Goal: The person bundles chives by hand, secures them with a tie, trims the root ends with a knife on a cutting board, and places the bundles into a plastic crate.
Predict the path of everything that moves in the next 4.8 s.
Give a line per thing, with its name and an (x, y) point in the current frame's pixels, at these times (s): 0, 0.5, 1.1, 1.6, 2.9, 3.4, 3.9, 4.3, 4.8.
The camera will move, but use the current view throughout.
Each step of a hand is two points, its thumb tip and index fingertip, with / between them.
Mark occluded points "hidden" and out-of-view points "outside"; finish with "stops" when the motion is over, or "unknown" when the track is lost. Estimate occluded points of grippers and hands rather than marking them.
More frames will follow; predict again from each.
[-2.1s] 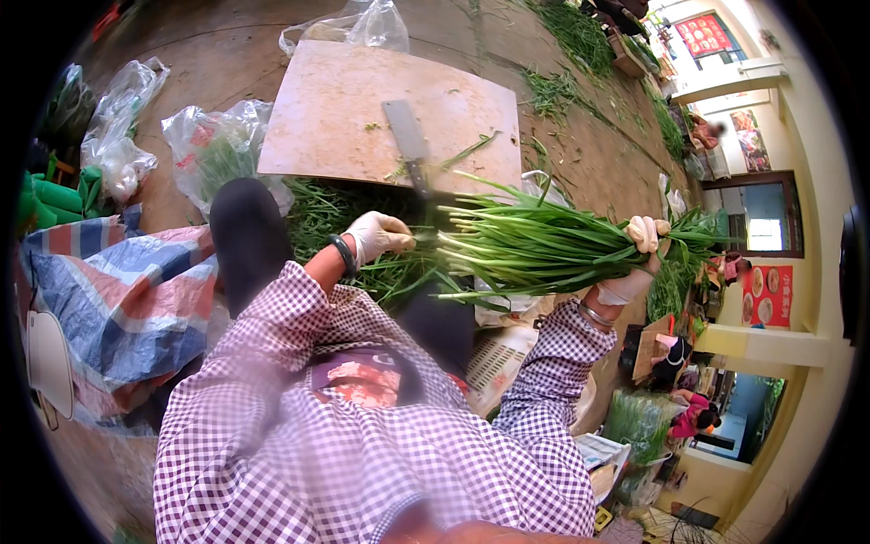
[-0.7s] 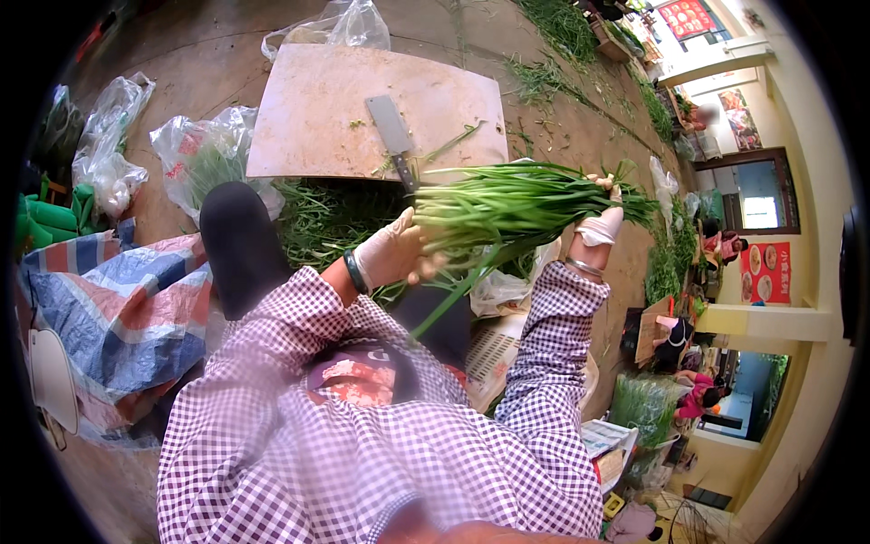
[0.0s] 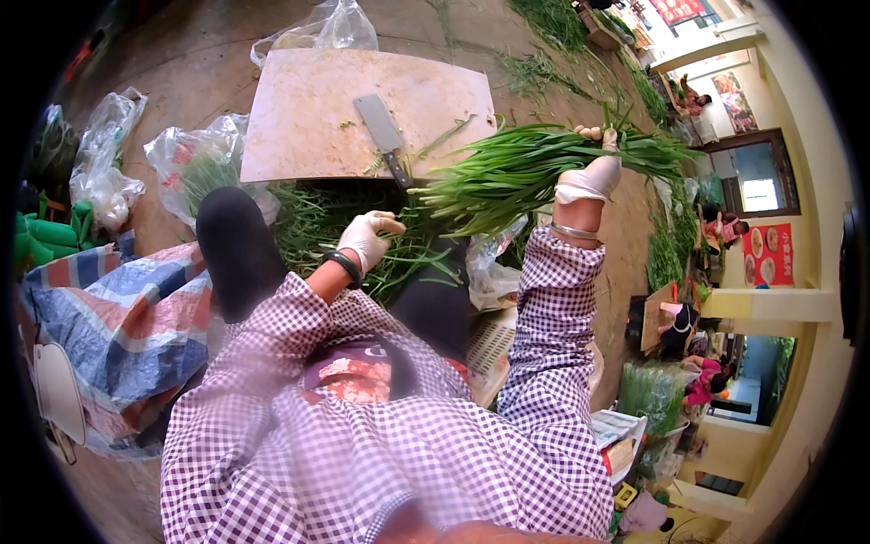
bunch of green chives: (544, 166) (517, 159) (530, 162) (547, 161) (401, 123) (258, 172) (229, 203) (230, 208) (226, 222)
left hand: (387, 236)/(399, 225) (409, 194)/(425, 182) (391, 222)/(399, 220) (352, 238)/(362, 230) (409, 106)/(416, 98) (206, 108)/(214, 101) (165, 159)/(171, 158) (162, 174)/(170, 171) (154, 174)/(162, 171)
right hand: (614, 129)/(601, 133) (591, 116)/(576, 124) (603, 123)/(590, 130) (620, 122)/(610, 125) (376, 98)/(410, 43) (350, 223)/(336, 210) (322, 256)/(318, 253) (396, 299)/(397, 293) (336, 208)/(299, 185)

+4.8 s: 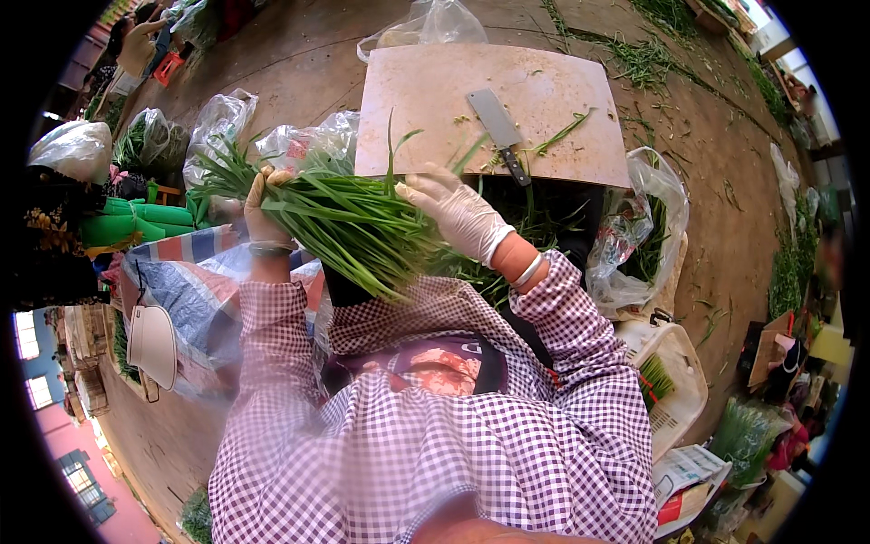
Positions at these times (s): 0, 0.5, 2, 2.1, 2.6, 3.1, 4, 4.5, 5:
bunch of green chives: (333, 218) (329, 226) (327, 229) (326, 229) (329, 231) (331, 228) (341, 236) (344, 230) (345, 229)
left hand: (258, 176)/(265, 174) (251, 192)/(257, 191) (242, 200)/(252, 199) (242, 201)/(251, 200) (249, 208)/(258, 205) (247, 205)/(256, 199) (264, 211)/(274, 205) (268, 213)/(275, 205) (271, 214)/(278, 207)
right hand: (443, 208)/(402, 186) (486, 238)/(490, 236) (408, 256)/(404, 251) (406, 256)/(403, 245) (414, 239)/(405, 233) (409, 240)/(403, 232) (421, 248)/(417, 240) (428, 238)/(424, 229) (512, 232)/(515, 227)

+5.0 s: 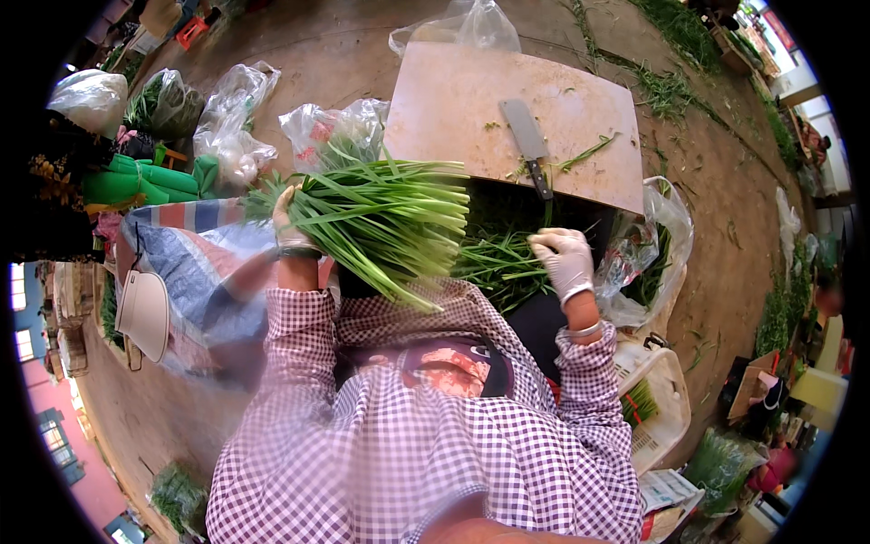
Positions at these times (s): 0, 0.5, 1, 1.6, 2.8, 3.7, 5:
bunch of green chives: (364, 218) (361, 220) (362, 217) (353, 226) (350, 230) (349, 232) (344, 240)
left hand: (290, 191)/(298, 185) (284, 190)/(294, 183) (283, 188)/(293, 181) (270, 189)/(281, 184) (261, 198)/(271, 190) (264, 197)/(276, 190) (276, 197)/(296, 189)
right hand: (534, 243)/(537, 239) (477, 254)/(482, 252) (442, 265)/(440, 256) (429, 286)/(426, 268) (484, 186)/(473, 183) (450, 217)/(453, 212) (555, 207)/(560, 212)

